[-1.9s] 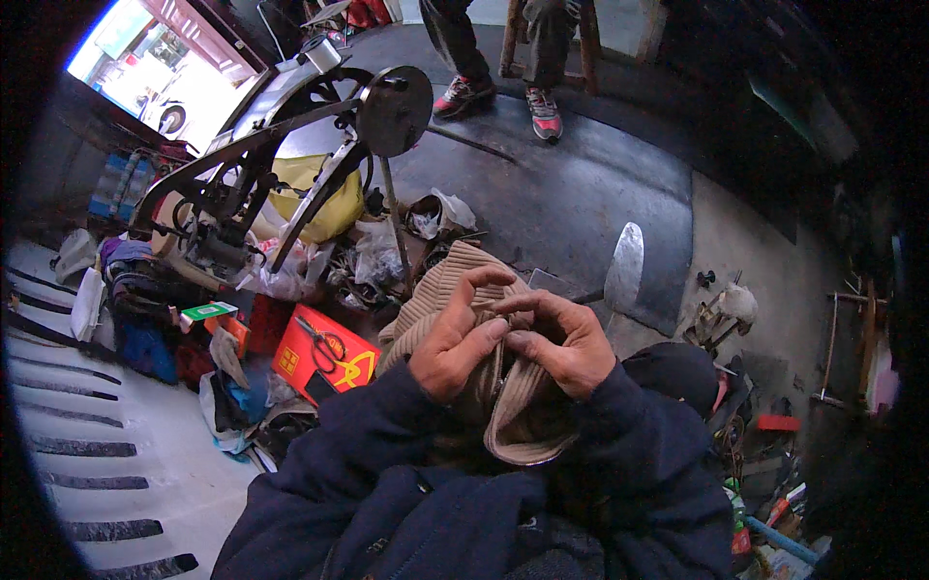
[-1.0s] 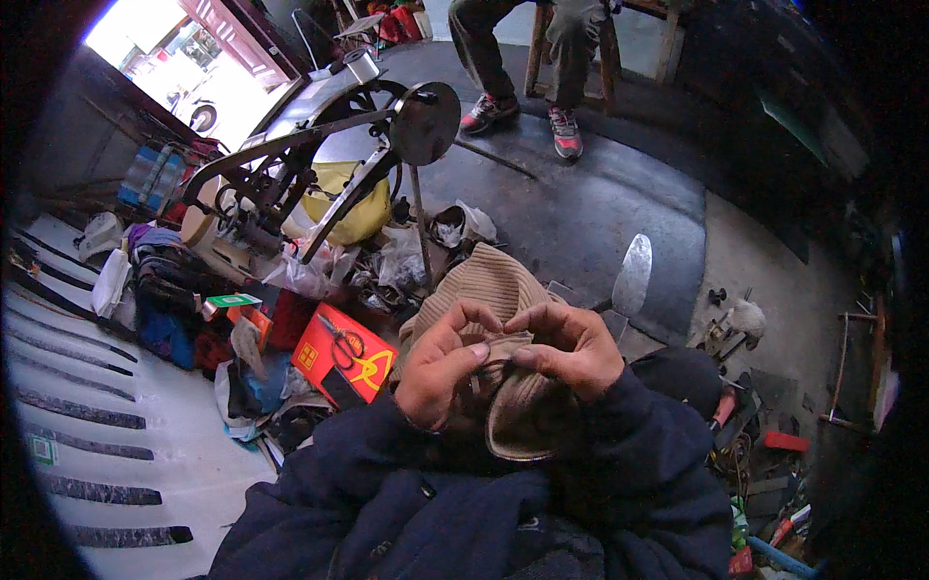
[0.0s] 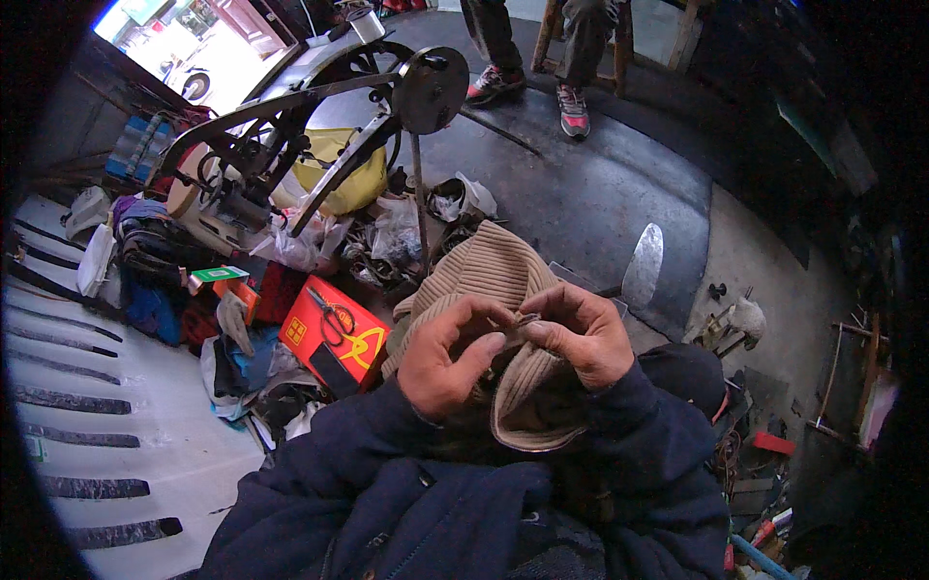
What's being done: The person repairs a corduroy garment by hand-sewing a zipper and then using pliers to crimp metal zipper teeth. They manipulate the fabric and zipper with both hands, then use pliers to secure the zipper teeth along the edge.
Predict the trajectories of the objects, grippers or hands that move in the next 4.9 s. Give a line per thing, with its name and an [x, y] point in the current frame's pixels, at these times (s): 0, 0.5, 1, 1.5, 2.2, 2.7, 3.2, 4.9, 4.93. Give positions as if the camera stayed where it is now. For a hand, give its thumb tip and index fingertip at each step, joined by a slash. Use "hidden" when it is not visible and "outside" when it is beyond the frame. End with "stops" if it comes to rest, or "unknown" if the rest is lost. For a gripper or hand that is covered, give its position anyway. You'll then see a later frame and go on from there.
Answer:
beige ribbed zippered garment: [491, 326] [492, 325] [492, 304] [489, 300] [488, 304] [484, 303] [486, 302] [634, 376] [602, 405]
left hand: [497, 340]/[507, 323] [478, 330]/[486, 310] [503, 343]/[508, 336] [526, 366]/[514, 347] [510, 350]/[518, 344] [514, 359]/[516, 349] [503, 350]/[509, 346] [619, 308]/[636, 261] [611, 341]/[627, 305]
right hand: [534, 331]/[526, 311] [544, 340]/[529, 309] [544, 343]/[533, 331] [534, 343]/[530, 336] [548, 345]/[537, 331] [545, 349]/[541, 339] [536, 348]/[530, 303] [328, 468]/[305, 437] [339, 480]/[313, 451]

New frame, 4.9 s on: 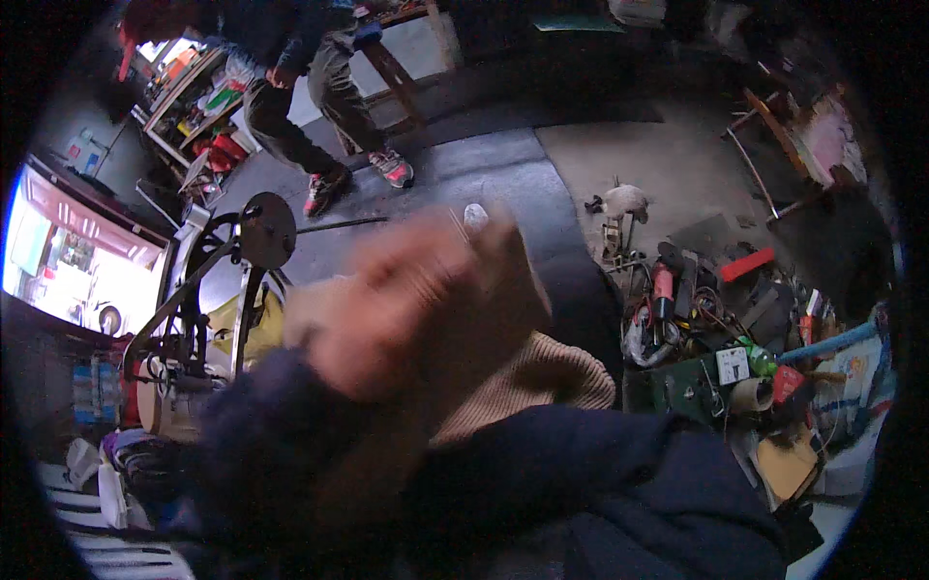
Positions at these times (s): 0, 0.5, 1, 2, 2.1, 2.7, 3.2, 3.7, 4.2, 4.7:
beige ribbed zippered garment: [472, 355] [445, 411] [441, 418] [395, 419] [395, 423] [404, 413] [419, 390] [427, 380] [421, 384] [421, 386]
left hand: [432, 309]/[432, 278] [454, 341]/[456, 341] [449, 356]/[445, 334] [379, 363]/[374, 343] [381, 366]/[376, 346] [405, 358]/[408, 346] [410, 335]/[413, 327] [432, 335]/[434, 331] stops
right hand: [349, 533]/[326, 526] [489, 330]/[480, 321] [470, 342]/[463, 326] [412, 359]/[413, 351] [410, 363]/[412, 349] [429, 347]/[429, 336] [440, 336]/[438, 323] [447, 320]/[445, 316] [448, 328]/[448, 331] [446, 330]/[447, 334]

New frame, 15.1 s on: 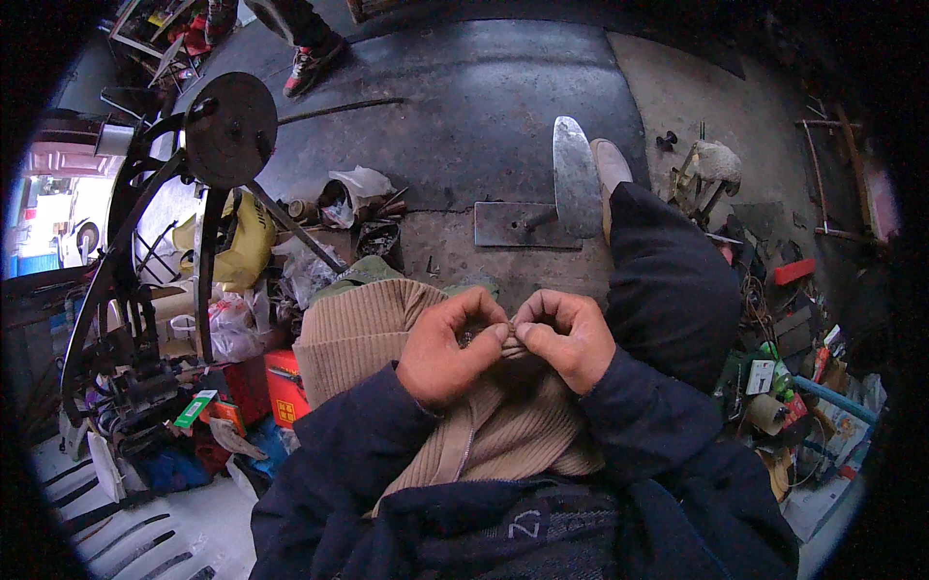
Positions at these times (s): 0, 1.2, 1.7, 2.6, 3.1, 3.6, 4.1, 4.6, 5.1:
right hand: [520, 328]/[521, 333] [522, 331]/[521, 334] [524, 329]/[518, 330] [519, 326]/[520, 332] [520, 326]/[519, 331] [531, 317]/[521, 323] [533, 312]/[527, 322] [529, 312]/[525, 319] [532, 308]/[525, 308]

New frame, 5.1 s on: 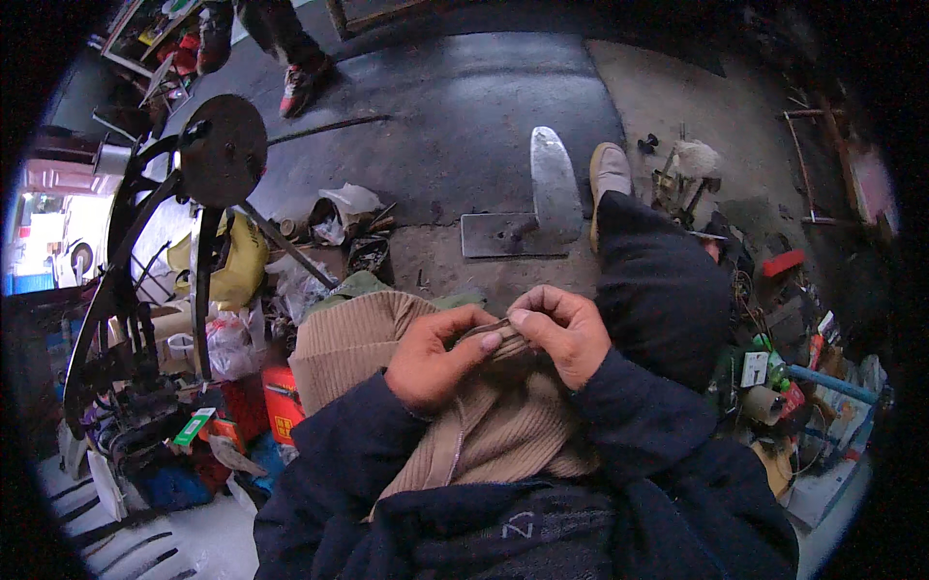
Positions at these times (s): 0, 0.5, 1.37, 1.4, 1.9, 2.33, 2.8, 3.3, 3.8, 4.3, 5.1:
beige ribbed zippered garment: [470, 409] [488, 391] [503, 386] [496, 388] [496, 395] [476, 405] [461, 398] [455, 405] [457, 416] [453, 428] [453, 426]
dark metal pincer pliers: hidden hidden hidden hidden hidden [788, 208] [514, 223] [494, 241] [475, 257] [481, 259] [491, 255]
left hand: [494, 339]/[497, 339] [447, 309]/[455, 317] [489, 337]/[482, 331] [489, 339]/[481, 333] [505, 322]/[501, 317] [496, 324]/[499, 320] [488, 312]/[490, 312] [493, 315]/[492, 312] [498, 318]/[496, 309] [506, 318]/[500, 309] [511, 321]/[499, 314]
right hand: [517, 313]/[510, 314] [735, 260]/[734, 247] [634, 303]/[644, 307] [634, 305]/[645, 309] [685, 287]/[681, 286] [861, 227]/[821, 223] [567, 159]/[525, 193] [514, 185]/[483, 221] [489, 208]/[471, 241] [491, 205]/[481, 244] [507, 190]/[497, 238]

